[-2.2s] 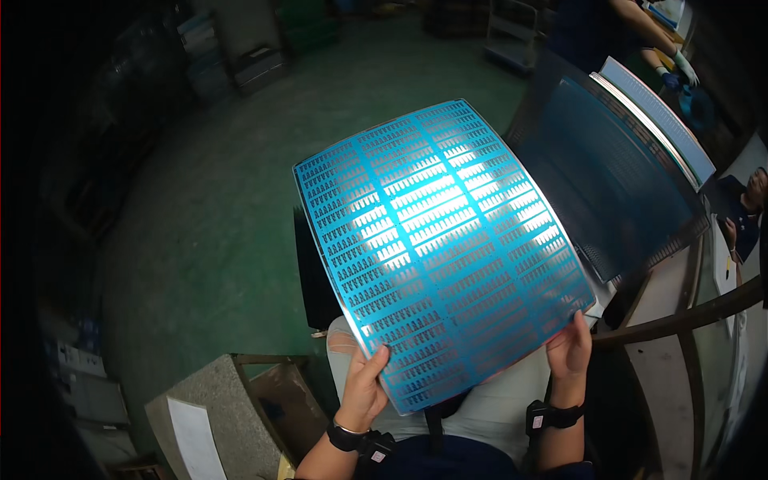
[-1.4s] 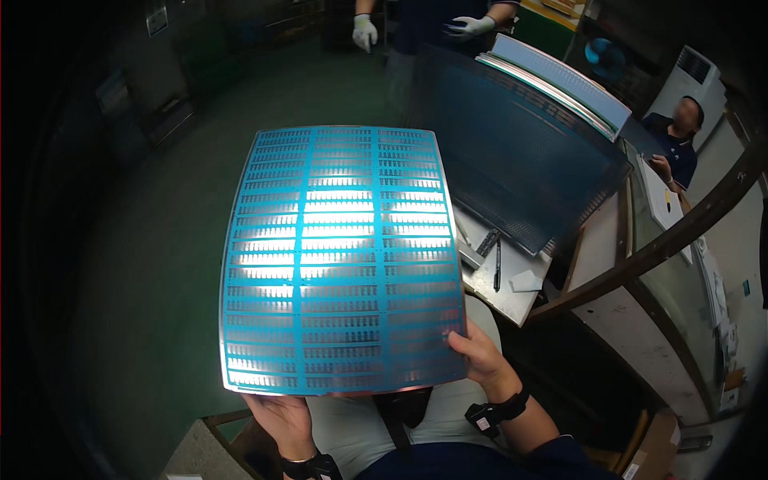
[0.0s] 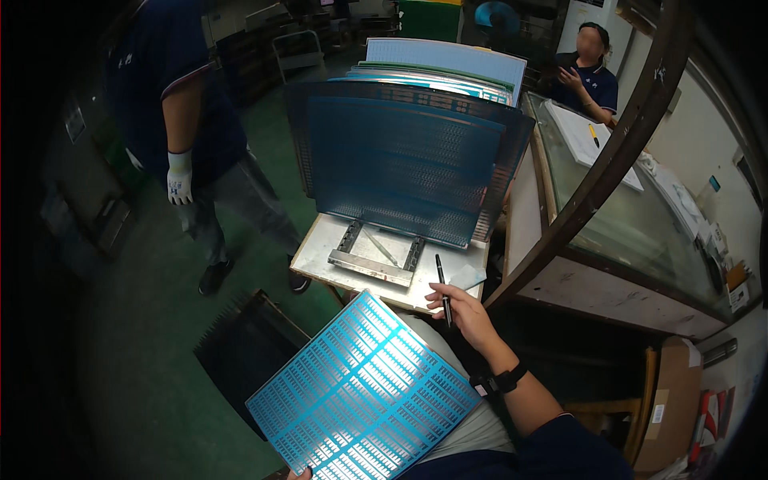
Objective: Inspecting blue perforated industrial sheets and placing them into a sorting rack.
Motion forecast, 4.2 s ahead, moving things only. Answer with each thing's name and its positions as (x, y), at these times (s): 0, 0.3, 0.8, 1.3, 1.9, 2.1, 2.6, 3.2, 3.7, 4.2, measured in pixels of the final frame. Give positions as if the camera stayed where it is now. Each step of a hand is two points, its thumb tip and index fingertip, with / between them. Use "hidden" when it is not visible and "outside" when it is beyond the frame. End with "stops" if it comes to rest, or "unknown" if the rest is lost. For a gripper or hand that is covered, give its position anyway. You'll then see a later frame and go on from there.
blue perforated sheet: (362, 394) (367, 394) (349, 386) (355, 388) (372, 377) (375, 372) (375, 362) (369, 365) (374, 361) (375, 359)
black marker pen: (443, 289) (422, 364) (414, 413) (458, 368) (658, 235) (648, 229) (648, 227) (648, 228) (650, 226) (657, 233)
left hand: (307, 471)/(308, 466) (307, 465)/(310, 464) (380, 455)/(376, 443) (397, 465)/(399, 474) (404, 437)/(405, 437) (401, 430)/(402, 427) (399, 415)/(399, 407) stops
right hand: (447, 303)/(429, 288) (420, 378)/(409, 374) (408, 433)/(406, 428) (441, 394)/(437, 403) (630, 227)/(631, 234) (618, 224)/(622, 233) (617, 226)/(622, 234) (619, 226)/(623, 236) (620, 225)/(623, 234) (631, 227)/(630, 234)

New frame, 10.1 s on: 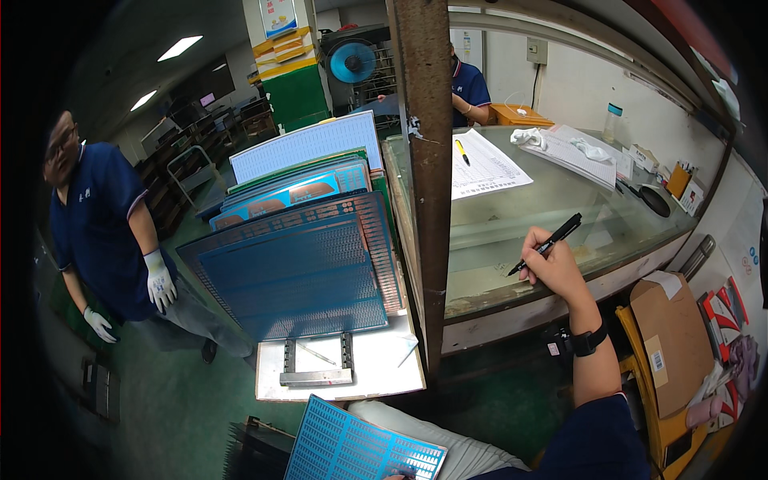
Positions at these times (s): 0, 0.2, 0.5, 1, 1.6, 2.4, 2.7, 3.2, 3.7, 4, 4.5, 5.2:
blue perforated sheet: (358, 450) (358, 450) (357, 450) (356, 451) (357, 451) (357, 450) (353, 455) (341, 477) outside outside outside (362, 473)
black marker pen: (545, 245) (545, 245) (545, 244) (545, 243) (548, 241) (548, 238) (558, 275) (416, 466) (430, 461) (425, 476) (453, 431) (539, 214)
left hand: outside/(403, 477) outside/(403, 477) outside/(403, 477) outside/(405, 479) outside/(405, 478) outside/(406, 476) outside/(408, 478) outside outside outside outside outside
right hand: (521, 251)/(527, 257) (522, 251)/(527, 257) (523, 248)/(527, 254) (523, 248)/(527, 254) (527, 248)/(530, 252) (528, 244)/(530, 249) (548, 260)/(543, 272) outside outside outside (442, 434)/(444, 442) (543, 213)/(541, 199)

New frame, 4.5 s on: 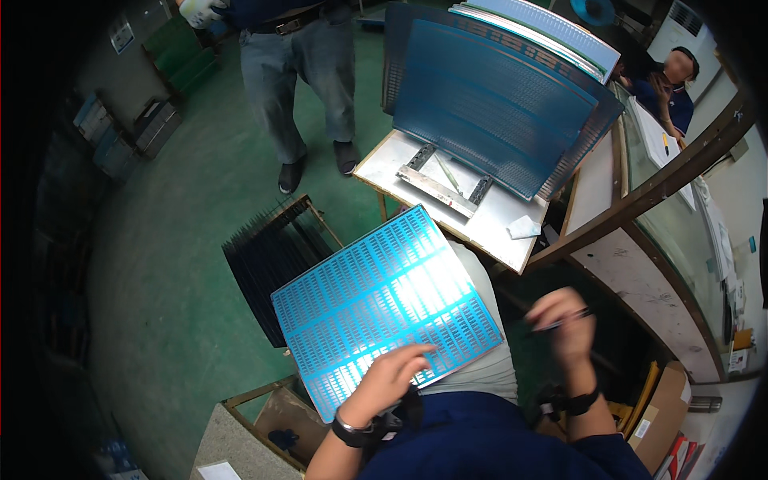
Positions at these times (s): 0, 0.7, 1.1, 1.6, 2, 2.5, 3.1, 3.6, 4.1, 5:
blue perforated sheet: (382, 310) (386, 311) (387, 311) (369, 318) (349, 319) (368, 331) (385, 315) (408, 315) (405, 312) (394, 310)
black marker pen: (562, 320) (683, 236) (683, 244) stops
left hand: (427, 364)/(435, 356) (290, 364)/(285, 353) (291, 361)/(290, 357) (284, 370)/(286, 369) (263, 380)/(263, 370) (269, 388)/(257, 382) (274, 381)/(281, 362) (279, 388)/(274, 373) (284, 387)/(288, 366) (305, 376)/(300, 369)
right hand: (568, 311)/(543, 326) (688, 238)/(691, 229) (600, 269)/(596, 252) (487, 279)/(482, 265) (480, 257)/(470, 246) (493, 215)/(469, 208) (512, 232)/(496, 218) (504, 239)/(486, 226) (501, 263)/(485, 252) (556, 230)/(546, 204)

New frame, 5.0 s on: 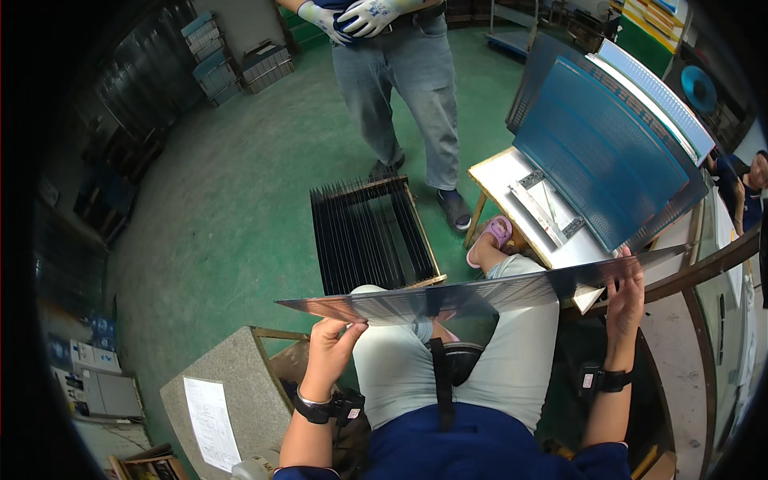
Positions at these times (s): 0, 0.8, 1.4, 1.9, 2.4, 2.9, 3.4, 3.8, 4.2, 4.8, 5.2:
blue perforated sheet: (480, 296) (489, 310) (469, 301) (467, 280) (481, 285) (484, 265) (443, 182) (396, 194) (390, 194) hidden hidden
left hand: (364, 330)/(362, 322) (350, 317)/(368, 304) (340, 317)/(349, 299) (330, 315)/(338, 305) (341, 293)/(345, 289) (385, 307)/(390, 293) (408, 288)/(413, 286) (378, 257)/(379, 250) (402, 259)/(395, 253) (377, 238)/(374, 242) (295, 279)/(311, 265)
right hand: (631, 277)/(627, 253) (620, 282)/(614, 267) (609, 285)/(594, 268) (605, 276)/(594, 255) (614, 257)/(616, 254) (596, 264)/(564, 249) (472, 243)/(469, 240) (423, 247)/(424, 230) (410, 236)/(410, 213) (447, 281)/(440, 270) (515, 227)/(502, 225)

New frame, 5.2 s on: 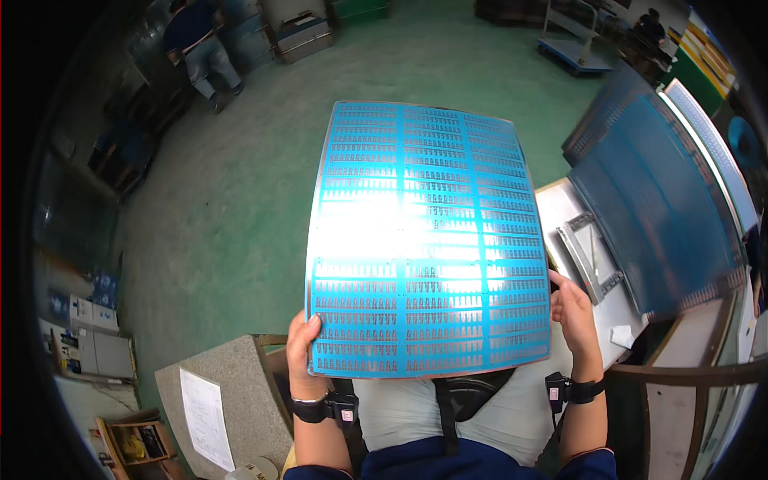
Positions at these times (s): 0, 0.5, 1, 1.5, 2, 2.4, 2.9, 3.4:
blue perforated sheet: (430, 238) (505, 255) (519, 273) (525, 269) (539, 217) (567, 287) (539, 258) (516, 147)
left hand: (311, 319)/(331, 299) (362, 346)/(379, 336) (387, 353)/(390, 323) (415, 352)/(421, 329) (390, 237)/(398, 216) (401, 242)/(401, 229) (395, 237)/(389, 199) (409, 301)/(412, 266)
right hand: (561, 283)/(547, 275) (602, 339)/(591, 310) (611, 372)/(600, 347) (606, 350)/(596, 331) (629, 296)/(621, 280) (654, 237)/(656, 230) (649, 250)/(632, 224) (614, 260)/(606, 227)

